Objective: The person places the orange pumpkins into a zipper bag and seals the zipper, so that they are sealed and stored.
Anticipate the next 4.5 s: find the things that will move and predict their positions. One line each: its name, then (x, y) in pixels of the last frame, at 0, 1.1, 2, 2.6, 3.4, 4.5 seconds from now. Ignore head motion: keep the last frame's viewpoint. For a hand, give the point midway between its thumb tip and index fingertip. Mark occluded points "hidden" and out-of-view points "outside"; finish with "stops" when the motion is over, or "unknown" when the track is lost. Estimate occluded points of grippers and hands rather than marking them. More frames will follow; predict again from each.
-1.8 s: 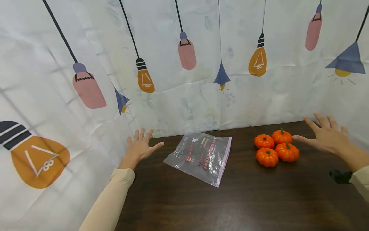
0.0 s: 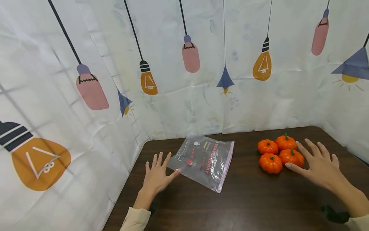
left hand: (169, 163) (194, 161) (211, 173) (216, 184) (205, 182) (204, 182)
right hand: (290, 153) (267, 147) (262, 149) (263, 156) (260, 164) (259, 165)

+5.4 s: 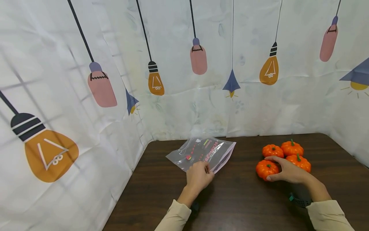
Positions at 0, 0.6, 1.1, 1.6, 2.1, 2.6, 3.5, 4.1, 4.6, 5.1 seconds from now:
clear plastic zipper bag: (202, 154) (202, 155) (201, 154) (201, 151) (201, 150) (201, 150) (206, 152) (209, 153) stops
small orange pumpkin: (268, 170) (267, 170) (265, 168) (258, 164) (253, 162) (246, 162) (238, 161) (235, 162) (233, 164) (229, 165)
left hand: (204, 175) (203, 172) (204, 171) (204, 165) (203, 163) (205, 163) (211, 168) (213, 168) stops
right hand: (263, 170) (262, 169) (260, 167) (255, 163) (250, 161) (243, 161) (236, 160) (233, 161) (231, 163) (230, 165)

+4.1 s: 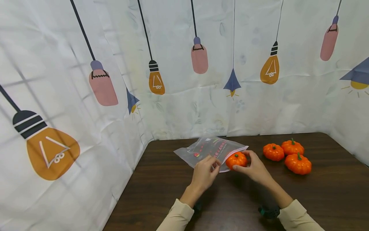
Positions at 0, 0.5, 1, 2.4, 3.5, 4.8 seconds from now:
small orange pumpkin: (236, 161) (234, 162) (230, 164) (223, 158) stops
right hand: (234, 160) (232, 162) (231, 164) (245, 154) (284, 145) (299, 163)

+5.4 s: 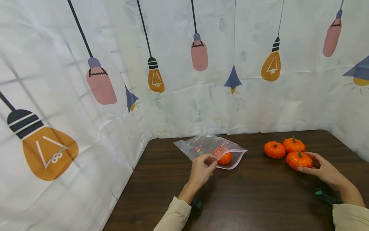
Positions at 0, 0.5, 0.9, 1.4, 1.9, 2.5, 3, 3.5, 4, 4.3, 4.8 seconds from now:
small orange pumpkin: (299, 161) (300, 160) (299, 155) (289, 150) (280, 149) (270, 148) (258, 152) (248, 159) (241, 163) (237, 165) (233, 168)
right hand: (301, 162) (301, 160) (300, 155) (289, 148) (282, 148) (271, 148) (258, 152) (246, 159) (239, 163) (235, 165) (232, 167)

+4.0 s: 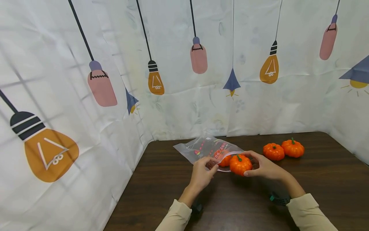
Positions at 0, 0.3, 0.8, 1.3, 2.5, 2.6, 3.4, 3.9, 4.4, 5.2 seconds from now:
small orange pumpkin: (240, 165) (237, 167) (233, 169) (231, 168) (229, 167) (228, 166) (225, 165) stops
right hand: (239, 165) (234, 167) (231, 169) (228, 167) (224, 166) (223, 166) (223, 165) (234, 160) (253, 148) (272, 145)

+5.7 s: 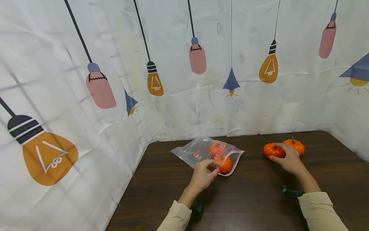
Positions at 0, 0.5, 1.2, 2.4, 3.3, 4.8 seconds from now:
small orange pumpkin: (274, 151) (272, 154) (271, 156) (268, 158) (258, 158) (241, 162)
right hand: (269, 151) (268, 155) (268, 155) (264, 157) (255, 156) (237, 162)

